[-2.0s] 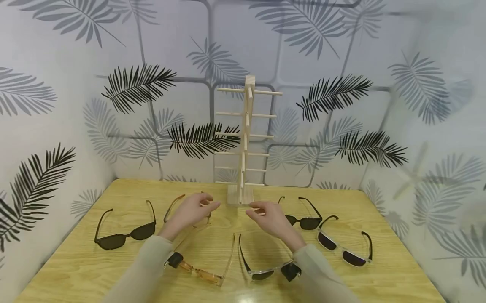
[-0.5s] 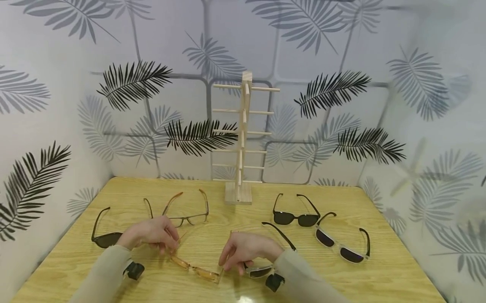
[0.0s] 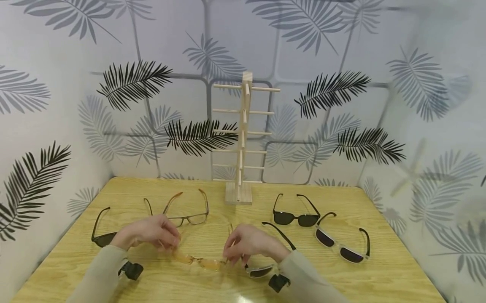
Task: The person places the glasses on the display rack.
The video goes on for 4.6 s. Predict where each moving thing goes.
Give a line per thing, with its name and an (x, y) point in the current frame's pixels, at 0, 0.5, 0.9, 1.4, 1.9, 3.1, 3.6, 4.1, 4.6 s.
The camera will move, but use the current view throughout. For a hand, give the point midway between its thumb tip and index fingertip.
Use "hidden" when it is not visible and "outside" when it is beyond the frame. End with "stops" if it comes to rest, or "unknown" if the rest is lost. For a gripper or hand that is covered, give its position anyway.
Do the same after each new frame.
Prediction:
amber-tinted glasses: (197, 260) (207, 248) (208, 243) (210, 241) (218, 235) (232, 219) (235, 209) (237, 203) (236, 198)
left hand: (186, 235) (191, 226) (192, 221) (193, 220) (200, 217) (215, 201) (217, 193) (219, 190) (219, 185)
right hand: (227, 246) (234, 231) (235, 227) (236, 223) (244, 217) (257, 204) (260, 195) (259, 191) (260, 186)

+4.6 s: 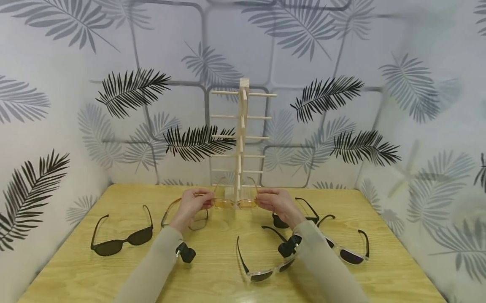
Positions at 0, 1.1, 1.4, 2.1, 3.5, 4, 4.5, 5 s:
left hand: (218, 190) (219, 189) (219, 189) (214, 186) (230, 225) (242, 246) (246, 251) (243, 248)
right hand: (258, 190) (259, 189) (258, 190) (263, 189) (280, 224) (285, 234) stops

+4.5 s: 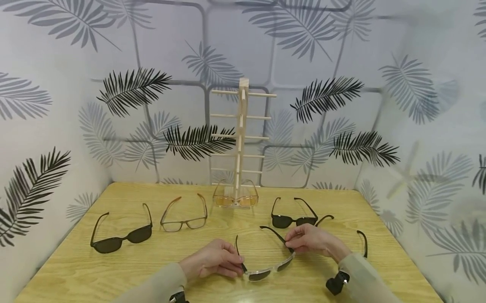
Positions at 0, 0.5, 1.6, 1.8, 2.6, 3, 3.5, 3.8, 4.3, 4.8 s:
clear-framed sunglasses with black arms: (273, 268) (269, 267) (253, 247) (251, 243) (241, 228) (236, 224) (233, 216) (235, 211) (235, 204) (236, 197)
left hand: (244, 250) (242, 247) (230, 225) (227, 221) (219, 207) (214, 200) (214, 194) (215, 190) (215, 186) (217, 179)
right hand: (284, 236) (282, 234) (276, 218) (274, 217) (267, 205) (261, 201) (260, 196) (261, 193) (260, 189) (262, 182)

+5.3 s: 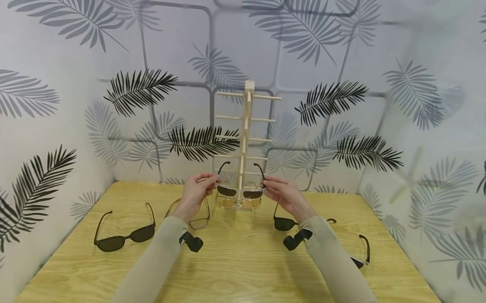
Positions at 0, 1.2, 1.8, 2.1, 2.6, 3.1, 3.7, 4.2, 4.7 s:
left hand: (221, 174) (222, 172) (222, 172) (221, 172) (219, 172) (215, 176) (207, 190) (192, 200) (178, 205)
right hand: (265, 177) (264, 175) (263, 176) (264, 177) (267, 177) (267, 180) (247, 198) (228, 209) (220, 210)

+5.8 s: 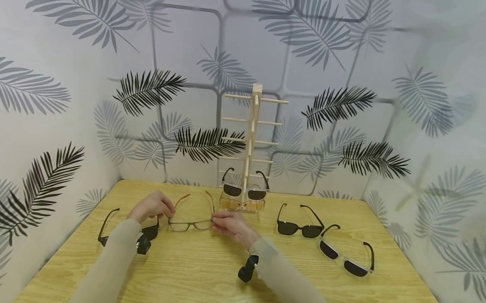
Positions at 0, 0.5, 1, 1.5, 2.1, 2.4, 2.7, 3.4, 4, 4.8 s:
gray eyeglasses with orange arms: (191, 223) (188, 221) (185, 219) (182, 215) (190, 208) (192, 207) (194, 203) (215, 198) (236, 192) (244, 181)
left hand: (181, 207) (179, 203) (176, 201) (171, 197) (174, 194) (177, 191) (179, 187) (197, 183) (214, 177) (223, 168)
right hand: (217, 212) (215, 212) (213, 211) (212, 206) (219, 196) (223, 194) (226, 192) (245, 186) (261, 181) (268, 173)

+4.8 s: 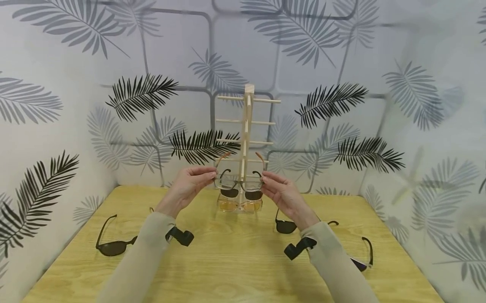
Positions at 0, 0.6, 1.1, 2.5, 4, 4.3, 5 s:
left hand: (219, 170) (222, 164) (223, 162) (220, 163) (190, 189) (180, 198) (151, 213)
right hand: (263, 173) (265, 166) (265, 164) (268, 168) (229, 201) (218, 207) (195, 221)

